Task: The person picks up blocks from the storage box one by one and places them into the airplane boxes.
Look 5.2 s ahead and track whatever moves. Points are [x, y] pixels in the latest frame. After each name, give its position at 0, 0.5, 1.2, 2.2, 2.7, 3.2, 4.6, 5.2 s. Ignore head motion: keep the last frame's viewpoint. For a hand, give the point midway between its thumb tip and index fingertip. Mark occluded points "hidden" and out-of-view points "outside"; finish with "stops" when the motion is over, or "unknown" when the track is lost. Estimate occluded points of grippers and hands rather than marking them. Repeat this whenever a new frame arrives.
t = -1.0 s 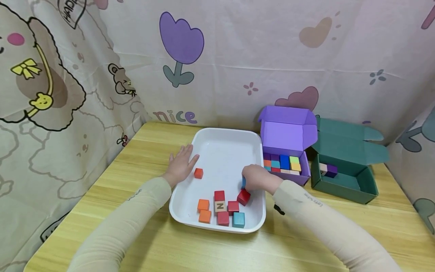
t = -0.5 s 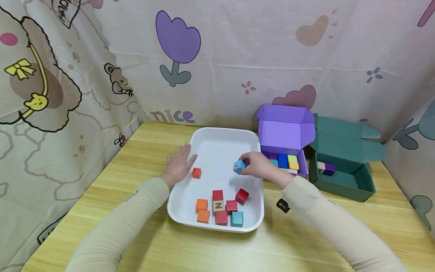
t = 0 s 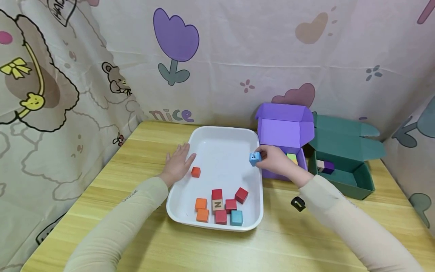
light blue block with face: [255, 158] [276, 154] [313, 152] hidden hidden [338, 171] stops
right hand: [253, 161] [274, 157] [310, 155] unknown

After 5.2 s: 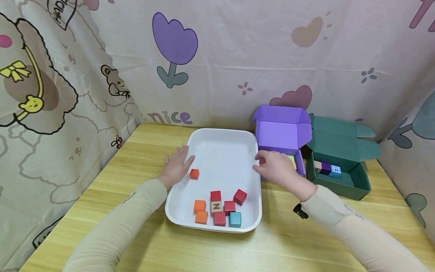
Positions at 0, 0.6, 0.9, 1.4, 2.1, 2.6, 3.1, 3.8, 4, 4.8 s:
red block: [240, 197] [238, 196] [237, 197] [236, 183] [247, 169] [270, 162] [303, 157] [341, 162] [345, 165] [344, 168]
right hand: [252, 165] [235, 198] [235, 202] [232, 188] [243, 171] [266, 166] [299, 158] [340, 165] [345, 168] [350, 173]

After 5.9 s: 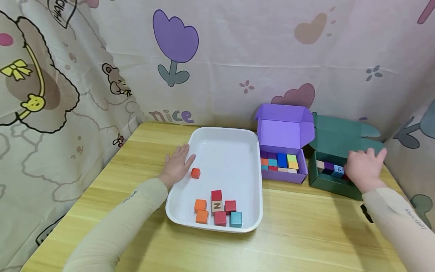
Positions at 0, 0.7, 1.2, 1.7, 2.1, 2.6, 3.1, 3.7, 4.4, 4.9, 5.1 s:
red block: [230, 207] [230, 207] [230, 207] [227, 205] [226, 206] [230, 193] [233, 183] [248, 173] [297, 159] [324, 161] [326, 164]
right hand: [347, 164] [275, 157] [230, 196] [226, 210] [224, 212] [224, 198] [227, 187] [244, 176] [293, 160] [321, 162] [324, 165]

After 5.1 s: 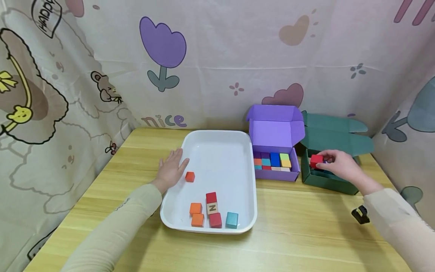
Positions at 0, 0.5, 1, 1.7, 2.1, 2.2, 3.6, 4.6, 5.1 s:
red block: [316, 161] [315, 167] stops
teal block: [232, 220] [232, 220] [232, 220] [232, 220] [232, 220] [232, 220] [228, 217] [261, 171] [297, 161]
right hand: [315, 162] [315, 168] [313, 170] [314, 164] [288, 153] [279, 155] [226, 223] [256, 174] [292, 162]

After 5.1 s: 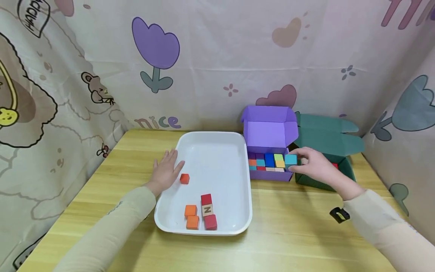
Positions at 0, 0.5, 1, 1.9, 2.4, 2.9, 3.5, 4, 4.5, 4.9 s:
teal block: [291, 161] [319, 162] [321, 167] [315, 168] stops
red block: [206, 199] [206, 199] [206, 199] [206, 199] [206, 199] [206, 199] [206, 199] [207, 201] [213, 198] [216, 196]
right hand: [286, 162] [316, 164] [318, 168] [313, 171] [314, 169] [285, 152] [210, 189] [201, 204] [209, 201] [213, 200]

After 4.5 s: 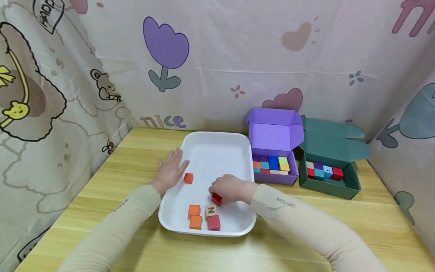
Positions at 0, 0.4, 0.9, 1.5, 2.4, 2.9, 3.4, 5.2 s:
red block: [216, 199] [219, 197] [227, 181] [246, 173] [297, 161] [328, 166] [334, 172] [329, 177]
right hand: [213, 201] [216, 200] [223, 186] [241, 177] [292, 164] [324, 168] [331, 174] [320, 164]

